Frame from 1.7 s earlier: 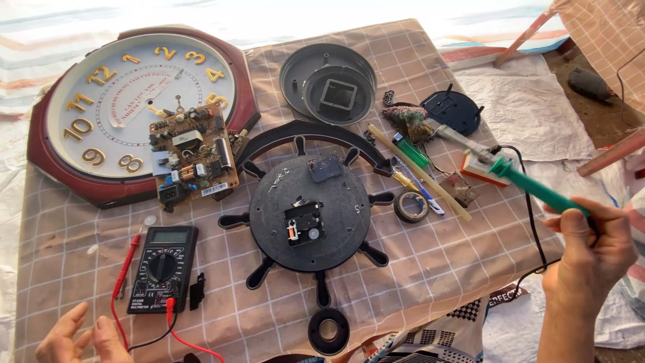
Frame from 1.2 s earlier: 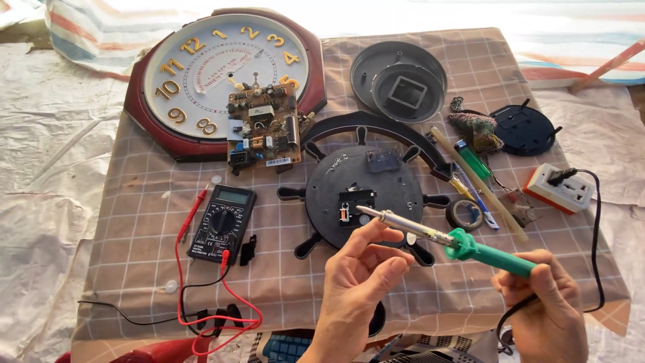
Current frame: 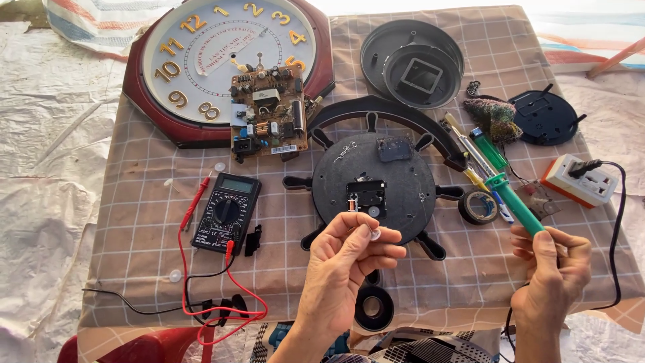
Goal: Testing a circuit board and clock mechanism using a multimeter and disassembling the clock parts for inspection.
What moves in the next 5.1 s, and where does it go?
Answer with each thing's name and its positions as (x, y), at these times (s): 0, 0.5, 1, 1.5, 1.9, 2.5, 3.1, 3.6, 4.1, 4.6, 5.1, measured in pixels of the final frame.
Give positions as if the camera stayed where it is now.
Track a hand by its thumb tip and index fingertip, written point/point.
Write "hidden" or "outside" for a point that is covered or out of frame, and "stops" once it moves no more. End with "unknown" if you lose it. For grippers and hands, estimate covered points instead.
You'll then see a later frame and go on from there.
black square clock movement: (367, 199) (367, 199) (367, 199) (367, 199) (370, 197) (383, 198) (391, 210) (383, 205) (388, 208) stops
small white gear with metal pin: (375, 234) (334, 221) (401, 263) (418, 227) (400, 209) (419, 217) (417, 224) (405, 220) (412, 227) (414, 228) (417, 226)
left hand: (368, 226)/(375, 230) (330, 223)/(331, 212) (401, 271)/(397, 254) (346, 209)/(345, 193) (360, 199)/(351, 186) (372, 205)/(373, 192) (383, 220)/(381, 211) (375, 210)/(380, 199) (378, 208)/(388, 203) (385, 210)/(393, 206) (392, 214)/(397, 203)
right hand: (542, 232)/(548, 233) (528, 224)/(540, 223) (396, 278)/(404, 266) (424, 229)/(421, 231) (408, 208)/(403, 209) (426, 217)/(423, 216) (423, 219)/(419, 218) (411, 217)/(406, 215) (421, 222)/(413, 224) stops

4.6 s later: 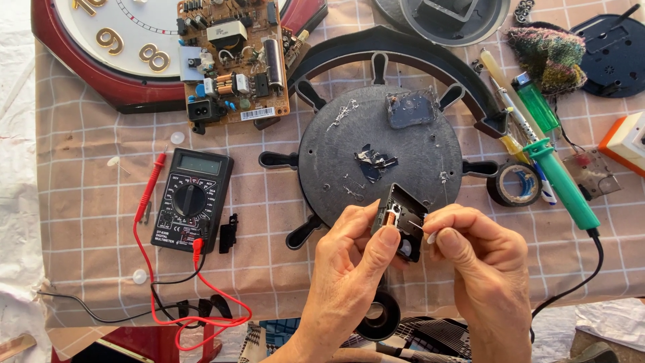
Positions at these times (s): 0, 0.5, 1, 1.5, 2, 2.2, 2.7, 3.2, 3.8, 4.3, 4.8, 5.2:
black square clock movement: (401, 222) (405, 221) (405, 220) (418, 226) (421, 255) (424, 290) (424, 290) (425, 298) (406, 256) (404, 257) (405, 255) (400, 242)
small white gear with metal pin: (431, 237) (436, 232) (428, 232) hidden hidden hidden hidden hidden (405, 259) (403, 257) (403, 253) (400, 243)
left hand: (394, 228)/(404, 209) (405, 240)/(410, 207) (402, 239)/(412, 221) (402, 247)/(422, 216) (406, 265)/(411, 249) (407, 297)/(408, 292) (404, 296)/(403, 291) (398, 319)/(404, 297) (396, 262)/(400, 235) (398, 257)/(406, 247) (399, 253)/(409, 239) (397, 240)/(396, 234)
right hand: (444, 230)/(431, 230) (446, 224)/(432, 225) (437, 226)/(427, 226) (432, 234)/(433, 190) (429, 267)/(428, 236) (443, 298)/(444, 279) (435, 293)/(450, 280) (440, 289)/(449, 285) (420, 257)/(415, 217) (421, 257)/(411, 218) (421, 252)/(409, 217) (413, 243)/(403, 206)

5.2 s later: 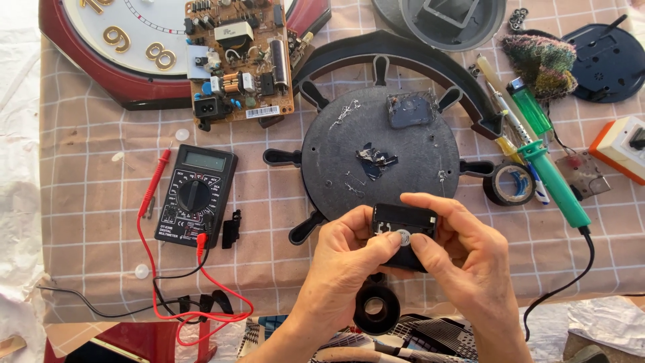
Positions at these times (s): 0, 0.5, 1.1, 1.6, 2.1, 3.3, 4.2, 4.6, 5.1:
black square clock movement: (403, 236) (402, 245) (397, 243) (398, 239) (402, 237) (404, 238) (430, 288) (434, 277) (438, 268)
left hand: (400, 235)/(399, 230) (399, 245)/(391, 246) (385, 229)/(398, 235) (386, 232)/(385, 247) (392, 237)/(391, 251) (400, 249)/(400, 232) (393, 319)/(397, 299) (398, 304)/(397, 298) (402, 296)/(403, 294)
right hand: (415, 238)/(405, 203) (414, 248)/(403, 219) (419, 229)/(408, 208) (401, 242)/(398, 234) (407, 239)/(409, 229) (411, 242)/(416, 237) (432, 286)/(455, 287) (455, 290)/(463, 255) (462, 287)/(461, 245)

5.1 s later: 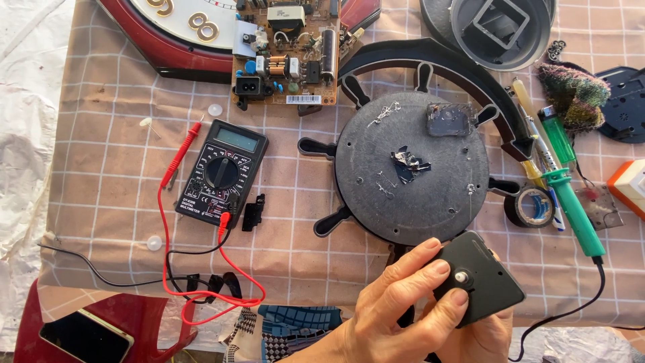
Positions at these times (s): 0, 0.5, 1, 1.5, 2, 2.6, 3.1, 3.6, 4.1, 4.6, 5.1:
black square clock movement: (476, 278) (462, 264) (465, 260) (451, 257) (450, 256) (504, 243) (510, 240) (515, 244) (498, 263) (480, 251) (472, 271)
small white gear with metal pin: hidden hidden hidden hidden hidden hidden hidden hidden hidden (478, 257) (473, 276)
left hand: (454, 301)/(460, 299) (441, 290)/(450, 278) (445, 299)/(456, 276) (447, 274)/(442, 264) (434, 261)/(427, 270) (384, 240)/(386, 222) (401, 173)/(413, 156) (431, 189)/(438, 177) (507, 270)/(533, 264) (481, 265)/(473, 243) (480, 286)/(462, 271)
right hand: (488, 301)/(486, 260) (485, 277)/(462, 269) (469, 270)/(459, 258) (450, 271)/(454, 286) (448, 265)/(449, 271) (512, 253)/(500, 241) (524, 253)/(501, 246) (528, 262)/(506, 262) (525, 271)/(496, 289) (521, 284)/(470, 267) (479, 283)/(473, 263)

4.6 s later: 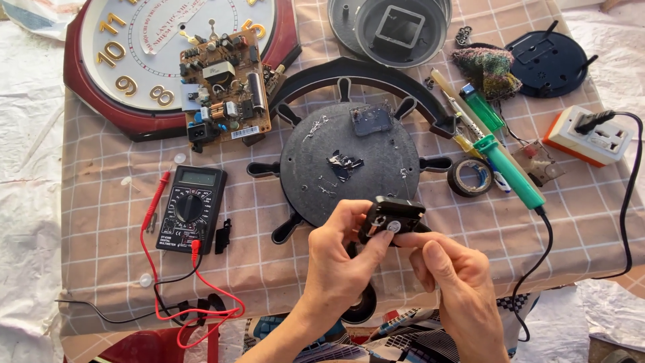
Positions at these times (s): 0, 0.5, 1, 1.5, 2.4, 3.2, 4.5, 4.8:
black square clock movement: (394, 221) (395, 241) (442, 222) (460, 225) (404, 222) (385, 230) (363, 235) (317, 208)
small white gear with metal pin: (394, 227) (396, 245) (446, 226) (467, 227) (409, 224) (386, 229) (437, 219) (418, 204)
left hand: (391, 232)/(382, 215) (396, 250)/(382, 242) (323, 181)/(326, 161) (319, 162)/(326, 162) (364, 219)/(366, 197) (367, 229)/(380, 216) (350, 240)/(353, 221) (306, 218)/(305, 191)
right hand: (434, 241)/(400, 239) (404, 250)/(404, 235) (451, 226)/(442, 216) (469, 225)/(458, 210) (418, 223)/(412, 208) (419, 227)/(413, 214) (437, 225)/(440, 211) (419, 209)/(420, 194)

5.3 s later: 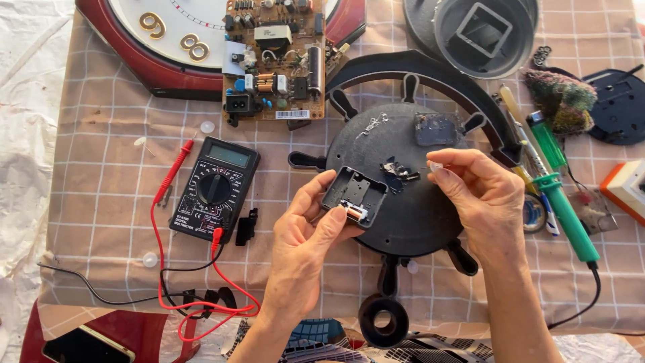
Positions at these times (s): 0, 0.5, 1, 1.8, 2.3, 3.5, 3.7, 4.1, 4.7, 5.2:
black square clock movement: (355, 198) (370, 198) (383, 205) (380, 210) (329, 193) (408, 235) (405, 229) (352, 200) (366, 204) (399, 217)
small white gear with metal pin: (434, 166) (437, 168) (438, 169) (445, 171) (447, 166) (554, 210) (585, 171) (582, 174) (577, 180) (577, 180)
left hand: (342, 210)/(336, 175) (358, 211)/(350, 172) (367, 214)/(365, 178) (367, 221)/(371, 188) (320, 204)/(321, 191) (400, 245)/(382, 211) (396, 238)/(377, 207) (342, 210)/(326, 182) (351, 212)/(340, 183) (381, 223)/(373, 194)
right hand: (431, 173)/(432, 158) (435, 171)/(432, 162) (435, 172)/(433, 164) (441, 175)/(439, 165) (455, 167)/(449, 159) (566, 200)/(568, 211) (598, 164)/(600, 172) (564, 162)/(566, 166) (514, 189)/(509, 181) (454, 121)/(467, 120)

